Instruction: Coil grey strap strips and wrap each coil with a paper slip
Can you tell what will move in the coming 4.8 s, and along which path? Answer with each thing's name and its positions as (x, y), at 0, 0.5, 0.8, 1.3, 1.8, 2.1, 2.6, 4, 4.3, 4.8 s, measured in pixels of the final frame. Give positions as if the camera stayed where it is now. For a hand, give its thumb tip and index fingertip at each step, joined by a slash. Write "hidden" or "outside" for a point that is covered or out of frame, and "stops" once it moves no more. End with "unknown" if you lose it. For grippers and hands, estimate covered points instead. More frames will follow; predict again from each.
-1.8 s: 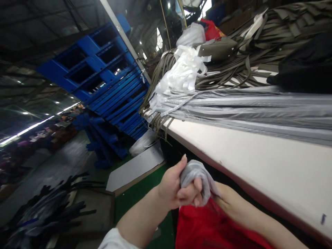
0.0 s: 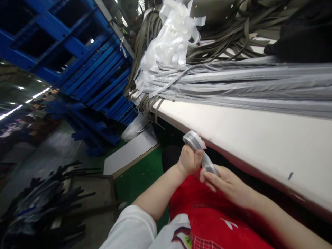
grey reflective strap strip: (196, 144) (202, 174) (214, 160) (226, 182) (236, 194) (233, 201) (240, 195) (233, 198) (229, 202) (232, 201)
white paper slip: hidden hidden hidden hidden hidden hidden outside hidden hidden (241, 195)
left hand: (195, 145)/(203, 144) (203, 164)/(198, 185) (202, 145)/(216, 157) (231, 177)/(235, 169) (235, 176)/(241, 181) (238, 186)/(243, 194) (241, 182)/(244, 190) (236, 179)/(239, 187) (237, 183)/(240, 190) (234, 184)/(243, 191)
right hand: (205, 173)/(205, 186) (217, 177)/(220, 182) (221, 164)/(210, 167) (226, 185)/(223, 180) (235, 193)/(231, 192) (266, 195)/(262, 185) outside (259, 219)/(268, 237) (238, 199)/(240, 208) (243, 196)/(242, 199)

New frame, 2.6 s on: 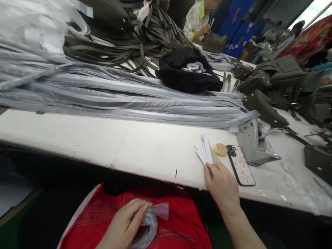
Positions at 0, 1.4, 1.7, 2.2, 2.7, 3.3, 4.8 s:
grey reflective strap strip: (146, 225) (141, 233) (136, 247) (138, 243) (147, 246) (148, 231) (141, 224)
white paper slip: (203, 156) hidden hidden (147, 224) (149, 216) (150, 206) (146, 217)
left hand: (146, 207)/(151, 211) (141, 207)/(149, 209) (141, 213)/(148, 215) (139, 218)/(149, 216) (149, 229)/(153, 232) (150, 215)/(150, 220) (150, 215)/(150, 212)
right hand: (206, 169)/(206, 166) (159, 245)/outside (144, 233)/(147, 242) (147, 226)/(148, 227) (147, 208)/(150, 219) (150, 212)/(148, 216) (177, 214)/(164, 205)

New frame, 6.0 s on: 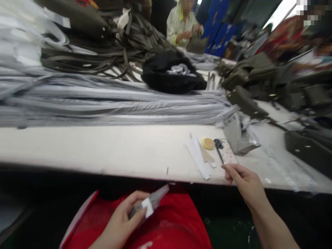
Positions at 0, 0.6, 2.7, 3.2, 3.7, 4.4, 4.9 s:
grey reflective strap strip: (145, 207) (126, 211) hidden hidden hidden hidden hidden
white paper slip: (147, 207) (130, 209) hidden hidden hidden hidden hidden
left hand: (151, 208)/(151, 202) (129, 214)/(130, 202) unknown
right hand: (227, 167)/(223, 168) (131, 220)/(137, 227) (250, 124)/(253, 128) (253, 103)/(252, 106) (231, 100)/(231, 95) (166, 124)/(164, 122) unknown

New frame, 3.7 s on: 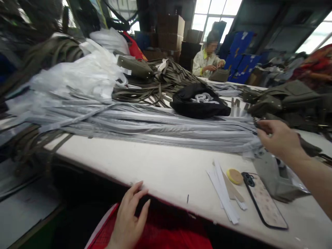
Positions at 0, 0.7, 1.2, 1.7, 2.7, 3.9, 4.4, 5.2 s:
grey reflective strap strip: hidden (170, 137) hidden (99, 194) outside (69, 242) outside outside
left hand: (145, 202)/(147, 192) (114, 226)/(118, 213) unknown
right hand: (257, 131)/(257, 125) (188, 147)/(186, 145) unknown

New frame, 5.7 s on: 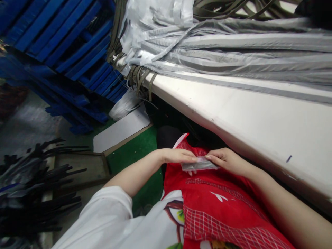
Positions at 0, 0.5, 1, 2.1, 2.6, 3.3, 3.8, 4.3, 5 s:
grey reflective strap strip: (199, 164) (187, 128) (201, 143) (169, 115) (192, 149) (187, 132) (161, 124) (193, 133) (215, 145)
left hand: (199, 163)/(197, 170) (187, 120)/(195, 112) (198, 140)/(196, 163) (151, 105)/(172, 102) (188, 131)/(189, 163) (192, 137)/(180, 145) (148, 106)/(153, 123) unknown
right hand: (207, 157)/(211, 166) (196, 163)/(199, 174) (210, 144)/(204, 126) (194, 165)/(189, 170) (207, 150)/(201, 131) (221, 143)/(214, 144) (207, 148)/(202, 143) (220, 141)/(215, 153) (222, 153)/(211, 147)

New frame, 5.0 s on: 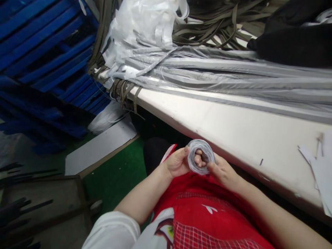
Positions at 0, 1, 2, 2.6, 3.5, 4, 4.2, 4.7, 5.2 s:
grey reflective strap strip: (200, 156) (215, 186) (207, 184) (208, 184) (209, 184) (209, 185) (208, 183) (209, 183) (206, 184)
white paper slip: hidden hidden outside (264, 153) (264, 153) (267, 157) (271, 159) stops
white paper slip: hidden hidden hidden hidden hidden hidden (321, 167) (281, 158) hidden
left hand: (188, 144)/(199, 153) (218, 178)/(221, 180) (213, 172)/(211, 176) (212, 172)/(210, 176) (214, 171)/(211, 176) (213, 172)/(211, 176) (213, 171)/(210, 175) (214, 171)/(211, 175) (212, 169)/(209, 176)
right hand: (207, 164)/(197, 159) (299, 187)/(296, 183) outside (284, 164)/(281, 160) (285, 164)/(279, 163) (300, 167)/(295, 160) (330, 181)/(323, 169) (317, 184)/(302, 171) unknown

